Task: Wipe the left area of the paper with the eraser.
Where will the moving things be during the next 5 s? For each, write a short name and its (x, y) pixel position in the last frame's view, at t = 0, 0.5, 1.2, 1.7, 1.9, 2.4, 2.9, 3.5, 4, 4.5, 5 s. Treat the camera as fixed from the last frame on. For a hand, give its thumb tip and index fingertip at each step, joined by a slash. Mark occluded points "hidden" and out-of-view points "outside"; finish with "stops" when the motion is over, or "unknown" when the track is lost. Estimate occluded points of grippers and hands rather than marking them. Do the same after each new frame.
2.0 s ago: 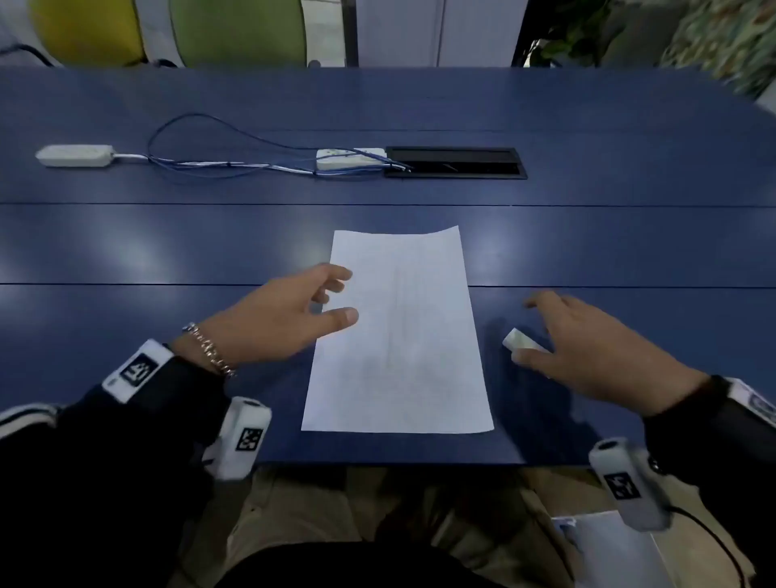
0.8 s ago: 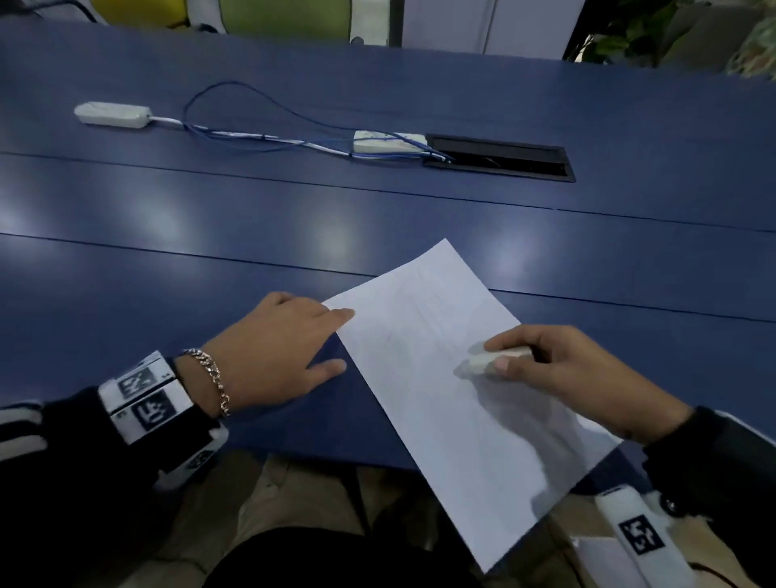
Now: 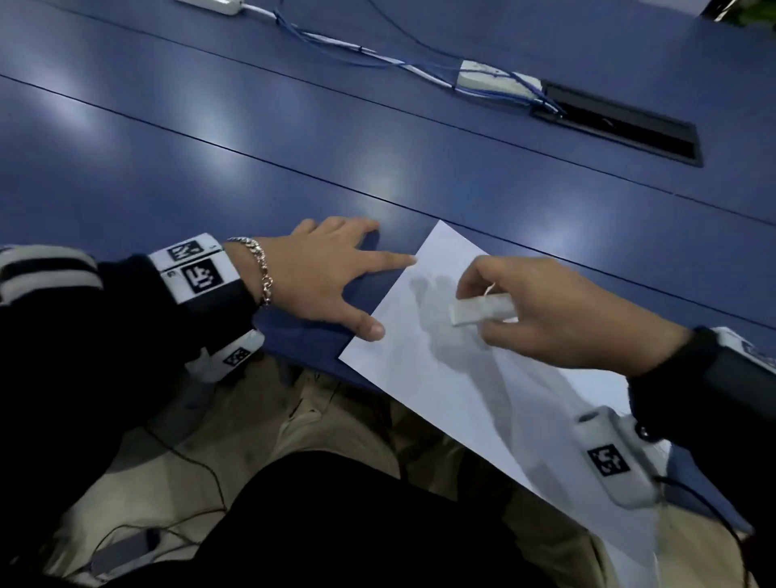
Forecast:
white eraser: (483, 310) (430, 283) (425, 282) (424, 304) (424, 281) (418, 311) (426, 288) (429, 301) (432, 349) (423, 322) (434, 348)
left hand: (386, 329)/(411, 253) (384, 344)/(424, 252) (381, 355)/(426, 243) stops
right hand: (482, 329)/(465, 304) (424, 293)/(418, 274) (414, 298)/(416, 282) (414, 314)/(413, 301) (413, 296)/(412, 281) (415, 327)/(408, 309) (417, 307)/(414, 287) (419, 319)/(420, 298) (424, 367)/(413, 345) (411, 342)/(409, 321) (425, 364)/(410, 342)

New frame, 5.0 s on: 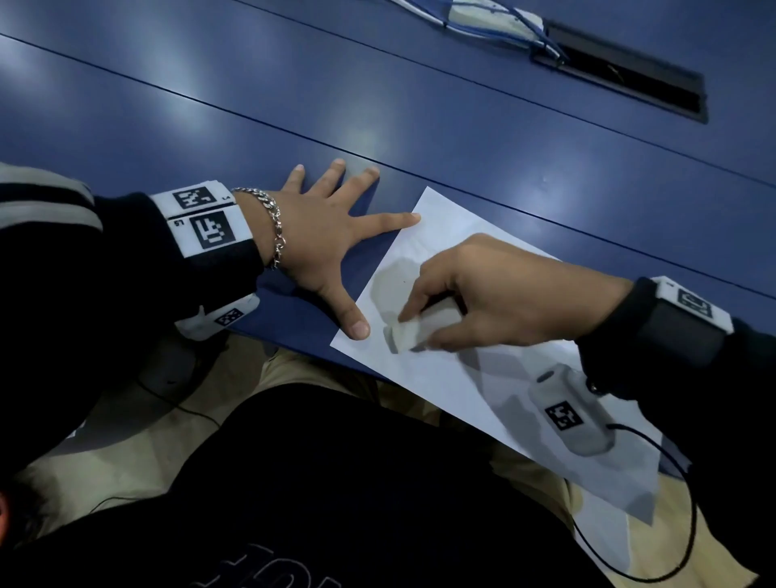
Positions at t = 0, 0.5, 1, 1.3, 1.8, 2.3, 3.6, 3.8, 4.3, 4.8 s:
white eraser: (427, 325) (411, 260) (490, 296) (446, 264) (425, 255) (434, 279) (431, 269) (428, 275) (473, 267) (529, 299)
white sheet of paper: (493, 356) (492, 355) (497, 372) (498, 383) (493, 381) (495, 383) stops
left hand: (370, 339)/(418, 208) (371, 339)/(419, 205) (388, 325)/(418, 225) (387, 327)/(431, 206) (390, 329)/(432, 205) (388, 332)/(435, 206) (389, 331)/(435, 205) (389, 331)/(435, 204) (385, 332)/(429, 209) (403, 313)/(457, 175)
right hand: (418, 343)/(401, 319) (404, 277)/(394, 256) (486, 314)/(470, 293) (439, 280)/(433, 253) (420, 277)/(414, 256) (429, 295)/(417, 274) (423, 283)/(423, 267) (423, 286)/(419, 278) (462, 284)/(455, 262) (518, 312)/(512, 290)

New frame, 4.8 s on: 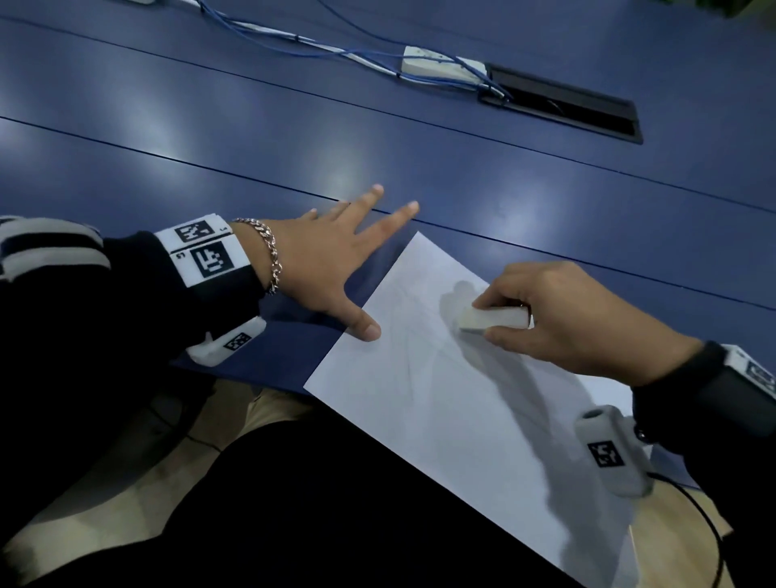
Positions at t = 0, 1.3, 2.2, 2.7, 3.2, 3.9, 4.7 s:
white eraser: (493, 319) (415, 305) (423, 298) (435, 288) (429, 312) (423, 288) (407, 295)
white sheet of paper: (473, 405) (475, 414) (474, 418) (474, 421) (475, 422) (475, 418) (475, 414)
left hand: (377, 343)/(415, 211) (378, 354)/(420, 242) stops
right hand: (485, 331)/(477, 312) (407, 317)/(417, 308) (415, 313)/(432, 304) (424, 302)/(438, 292) (417, 324)/(432, 314) (410, 300)/(432, 295) (405, 308)/(413, 296)

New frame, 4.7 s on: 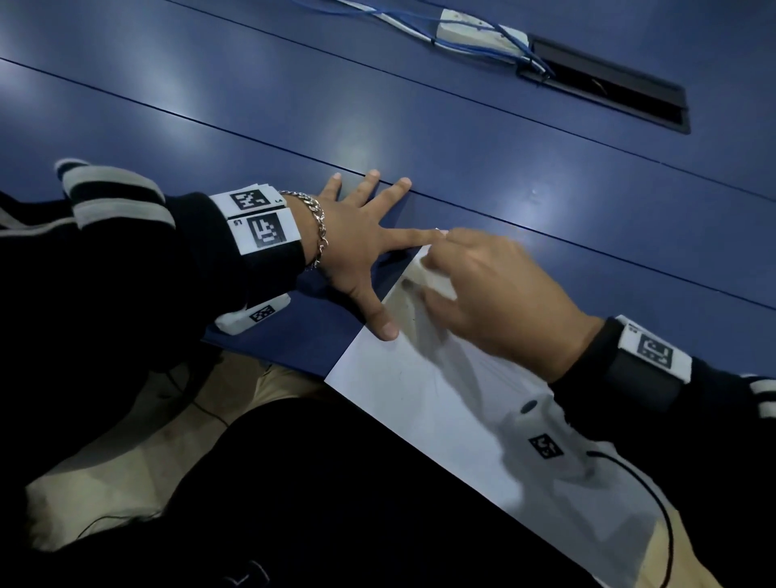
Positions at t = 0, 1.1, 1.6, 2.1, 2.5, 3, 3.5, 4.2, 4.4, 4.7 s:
white eraser: (432, 280) (511, 259) (516, 276) (458, 303) (454, 312) (520, 301) (473, 269) (471, 269) (470, 309) (544, 313)
white sheet of paper: (495, 409) (497, 409) (501, 406) (502, 402) (502, 404) (513, 376) (513, 374) (510, 369) (511, 372) (514, 363)
left hand: (399, 342)/(447, 221) (398, 338)/(445, 224) (393, 343)/(452, 236) (394, 345)/(453, 233) (394, 345)/(454, 232) (412, 312)/(469, 205) (395, 333)/(467, 224) (396, 333)/(467, 223) (394, 333)/(470, 225) (401, 320)/(482, 218)
right hand: (429, 294)/(438, 282) (505, 269)/(502, 251) (512, 290)/(503, 268) (445, 316)/(441, 300) (451, 326)/(441, 307) (507, 312)/(497, 288) (454, 283)/(452, 260) (458, 281)/(452, 263) (465, 323)/(449, 302) (533, 330)/(521, 307)

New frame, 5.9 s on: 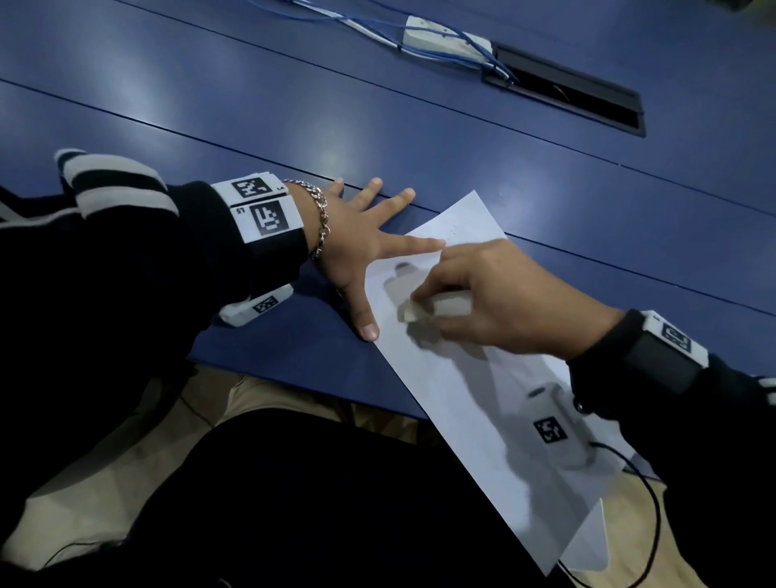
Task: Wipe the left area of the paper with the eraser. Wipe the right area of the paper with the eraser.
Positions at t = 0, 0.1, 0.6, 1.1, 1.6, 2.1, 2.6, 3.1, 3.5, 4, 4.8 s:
white eraser: (436, 307) (445, 280) (453, 319) (497, 351) (447, 359) (447, 328) (488, 347) (444, 312) (446, 298) (448, 348) (568, 360)
white sheet of paper: (490, 359) (490, 359) (489, 359) (474, 374) (471, 377) (472, 377) (468, 385) (468, 395) (469, 394) (471, 396) (464, 342)
left hand: (373, 342)/(441, 234) (373, 343)/(440, 234) (373, 346)/(442, 236) (372, 357)/(442, 250) (374, 357)/(441, 243) (375, 356)/(444, 242) (386, 356)/(444, 248) (381, 366)/(453, 247) (381, 366)/(451, 251) (380, 367)/(447, 246) (395, 251)/(433, 167)
right hand: (427, 323)/(420, 303) (426, 293)/(430, 278) (441, 337)/(426, 314) (496, 369)/(474, 344) (438, 373)/(421, 349) (433, 345)/(420, 334) (480, 364)/(463, 338) (433, 327)/(427, 319) (433, 311)/(423, 300) (436, 363)/(420, 348) (552, 371)/(548, 347)

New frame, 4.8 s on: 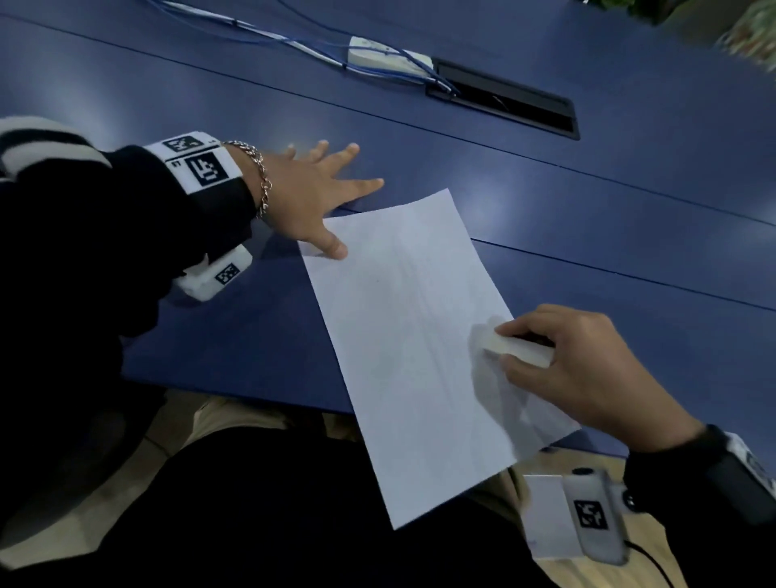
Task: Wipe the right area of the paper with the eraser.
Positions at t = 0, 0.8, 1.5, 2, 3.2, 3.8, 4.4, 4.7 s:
white eraser: (518, 349) (458, 251) (436, 245) (450, 257) (434, 271) (461, 282) (451, 266) (428, 227)
white sheet of paper: (424, 342) (377, 355) (377, 353) (377, 353) (341, 339) (361, 336) stops
left hand: (350, 260)/(381, 177) (411, 314)/(389, 240) (403, 319)/(395, 223) (403, 320)/(398, 223) (388, 333)/(402, 222) (398, 328)/(396, 218) (380, 351)/(391, 222) (382, 350)/(390, 222)
right hand: (503, 361)/(500, 339) (448, 264)/(443, 243) (428, 260)/(422, 242) (444, 273)/(433, 255) (421, 286)/(416, 269) (450, 298)/(440, 276) (439, 279)/(430, 260) (421, 240)/(415, 223)

